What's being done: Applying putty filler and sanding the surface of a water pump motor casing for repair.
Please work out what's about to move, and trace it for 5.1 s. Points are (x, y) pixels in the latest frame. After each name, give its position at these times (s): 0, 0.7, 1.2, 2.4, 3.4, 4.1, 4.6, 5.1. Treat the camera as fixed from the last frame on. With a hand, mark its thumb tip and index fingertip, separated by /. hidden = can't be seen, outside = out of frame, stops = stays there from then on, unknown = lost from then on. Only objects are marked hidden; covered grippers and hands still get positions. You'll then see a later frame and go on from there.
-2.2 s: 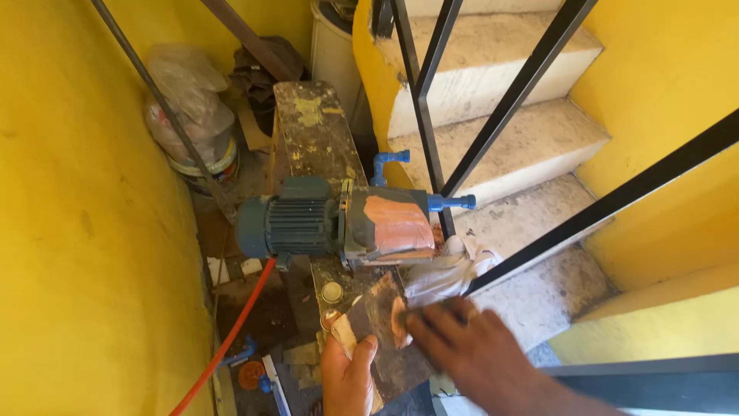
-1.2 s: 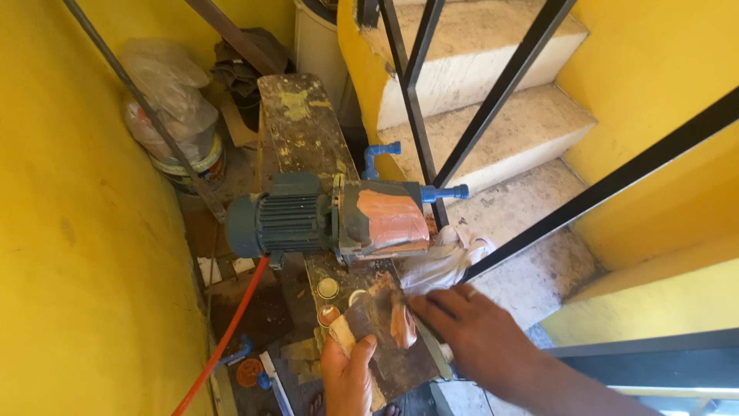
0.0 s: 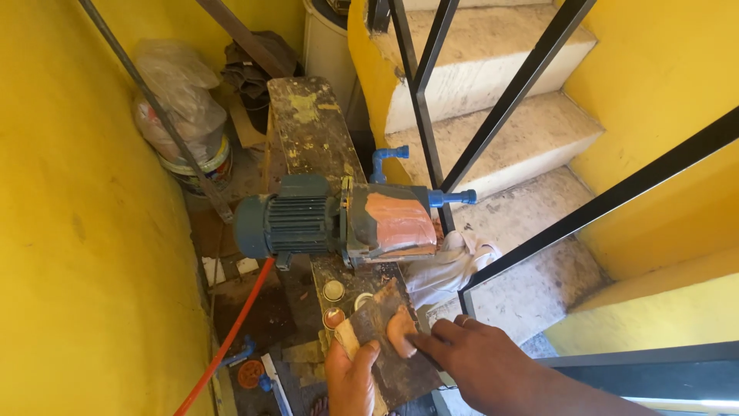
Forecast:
wide scraper with wooden handle: (389, 344) (390, 341) (399, 345) (396, 338) (417, 338) (417, 349) (461, 352) (438, 326)
dark flat putty spreader: (416, 344) (416, 327) (440, 314) (443, 316) (438, 310) (516, 325) (498, 351) (460, 345)
left hand: (373, 346)/(370, 312) (374, 336)/(371, 304) (381, 337)/(382, 308) (383, 332)/(382, 304) (397, 330)/(410, 317) (400, 351)/(382, 316) (458, 378)/(453, 344) (427, 341)/(438, 318)
right hand: (463, 369)/(414, 336) (462, 357)/(409, 317) (465, 352)/(426, 318) (451, 366)/(426, 338) (455, 338)/(445, 321) (516, 340)/(507, 317) (512, 353)/(493, 334) (467, 340)/(456, 328)

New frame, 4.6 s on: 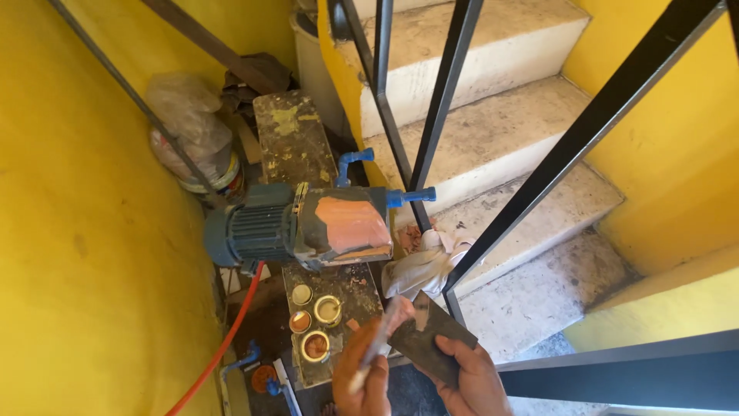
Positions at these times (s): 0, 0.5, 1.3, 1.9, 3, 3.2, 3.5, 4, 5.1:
wide scraper with wooden handle: (381, 335) (359, 310) (310, 296) (323, 303) (357, 302) (353, 301) (352, 300) (358, 334) (321, 293)
dark flat putty spreader: (432, 337) (392, 331) (385, 302) (348, 295) (392, 319) (391, 322) (437, 325) (377, 322) (417, 316)
left hand: (377, 360)/(372, 327) (349, 324)/(356, 302) (286, 289)/(306, 272) (308, 296)/(338, 283) (341, 329)/(351, 299) (345, 320)/(350, 303) (336, 327)/(351, 307) (339, 333)/(364, 316) (319, 318)/(306, 285)
right hand: (443, 339)/(432, 321) (398, 325)/(393, 315) (380, 313)/(386, 287) (343, 325)/(333, 302) (395, 312)/(389, 304) (394, 315)/(389, 306) (448, 319)/(444, 299) (387, 360)/(370, 339) (426, 319)/(421, 298)

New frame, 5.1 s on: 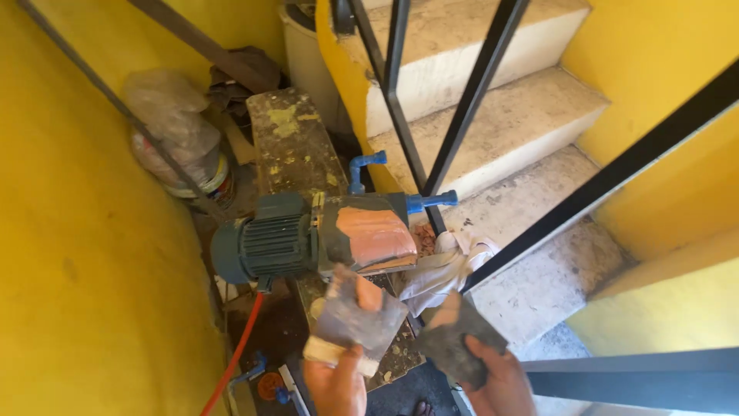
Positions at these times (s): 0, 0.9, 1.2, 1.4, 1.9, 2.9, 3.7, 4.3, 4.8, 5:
wide scraper with wooden handle: (356, 321) (393, 335) (384, 347) (380, 357) (343, 359) (350, 334) (370, 368) (393, 373) (396, 367) (395, 364)
dark flat putty spreader: (460, 337) (453, 353) (470, 339) (413, 368) (444, 340) (388, 339) (365, 216) (356, 204) (373, 213) (382, 217)
left hand: (358, 349)/(338, 312) (391, 358)/(394, 333) (359, 359)/(356, 322) (360, 368)/(380, 339) (312, 365)/(319, 334) (335, 332)/(339, 311) (340, 376)/(346, 350) (367, 385)/(371, 363) (371, 377)/(371, 351) (370, 373)/(373, 352)
right hand: (471, 341)/(461, 317) (465, 348)/(450, 325) (485, 360)/(476, 327) (427, 402)/(410, 380) (443, 370)/(423, 344) (409, 361)/(378, 340) (382, 213)/(351, 219) (378, 221)/(348, 225) (396, 240)/(364, 228) (397, 242)/(371, 233)

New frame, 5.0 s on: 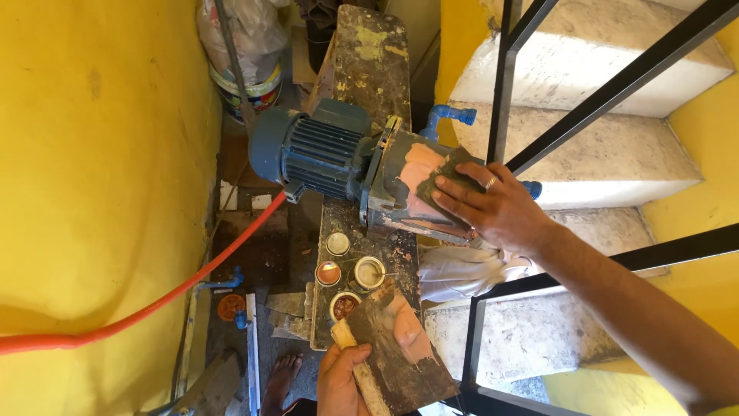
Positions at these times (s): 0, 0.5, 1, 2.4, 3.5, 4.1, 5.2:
wide scraper with wooden handle: (393, 349) (383, 341) (381, 343) (384, 348) (387, 347) (387, 343) (388, 303)
dark flat putty spreader: (453, 185) (448, 158) (430, 174) (449, 166) (455, 178) (453, 155) (473, 303)
left hand: (362, 347)/(370, 326) (352, 341)/(362, 323) (349, 343)/(359, 323) (354, 346)/(361, 327) (358, 339)/(368, 318) (356, 339)/(368, 321) (367, 299)/(374, 278)
right hand: (454, 220)/(434, 197) (441, 184)/(430, 160) (426, 203)/(415, 181) (456, 196)/(430, 178) (452, 203)/(436, 184) (451, 188)/(438, 159) (469, 337)/(451, 302)

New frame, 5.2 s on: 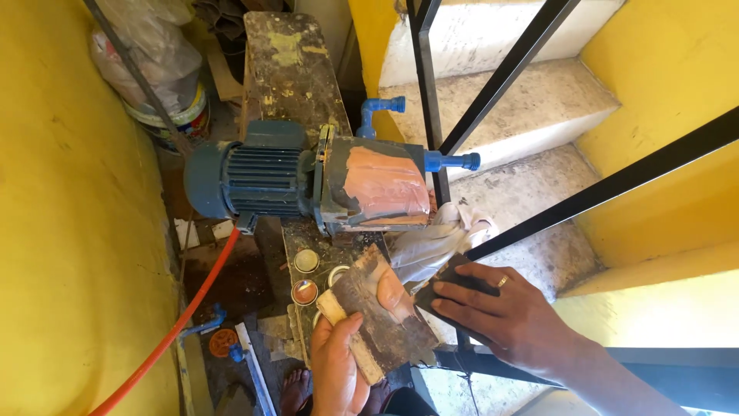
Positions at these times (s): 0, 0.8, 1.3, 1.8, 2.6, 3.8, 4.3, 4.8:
wide scraper with wooden handle: (376, 314) (349, 294) (350, 350) (352, 367) (361, 363) (362, 359) (367, 355) (379, 331)
dark flat putty spreader: (455, 296) (447, 320) (381, 177) (369, 182) (394, 191) (408, 189) (382, 182) (422, 209)
left hand: (355, 316)/(357, 293) (335, 296)/(332, 284) (323, 364)/(324, 340) (329, 384)/(324, 356) (341, 377)/(338, 348) (343, 371)/(337, 343) (348, 369)/(344, 341) (351, 337)/(352, 310)
right hand: (459, 329)/(434, 302) (473, 309)/(437, 310) (399, 197)/(361, 198) (394, 208)/(355, 209) (409, 209)/(379, 212) (425, 211)/(396, 216) (406, 203)/(376, 206) (426, 236)/(405, 233)

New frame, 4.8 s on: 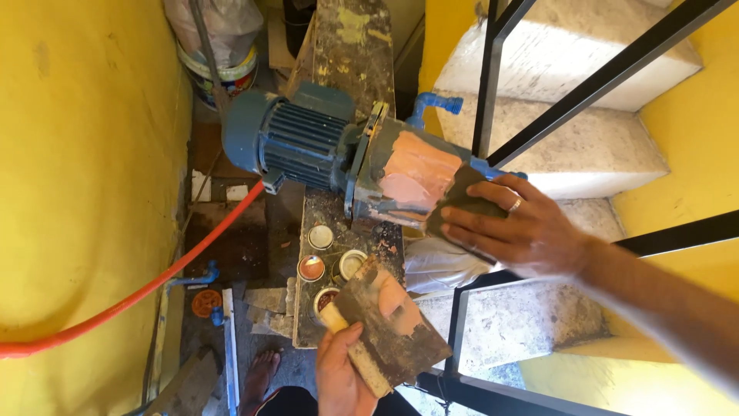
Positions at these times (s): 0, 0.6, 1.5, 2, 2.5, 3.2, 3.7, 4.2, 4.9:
wide scraper with wooden handle: (385, 327) (374, 306) (324, 337) (340, 332) (343, 330) (352, 329) (408, 334) (421, 306) (412, 256)
dark flat putty spreader: (464, 210) (437, 273) (427, 154) (474, 172) (475, 168) (482, 176) (492, 292) (511, 328) (497, 295)
left hand: (355, 325)/(360, 299) (343, 300)/(370, 279) (289, 338)/(310, 307) (307, 330)/(329, 306) (309, 326)/(324, 301) (319, 321)/(333, 295) (381, 317)/(402, 307) (394, 279)/(421, 285) (398, 247)/(400, 237)
right hand: (460, 240)/(441, 230) (436, 304)/(420, 289) (440, 188)/(407, 175) (483, 209)/(452, 190) (474, 202)/(454, 186) (482, 210)/(458, 190) (505, 322)/(503, 284) (501, 356)/(504, 328) (495, 333)/(491, 289)

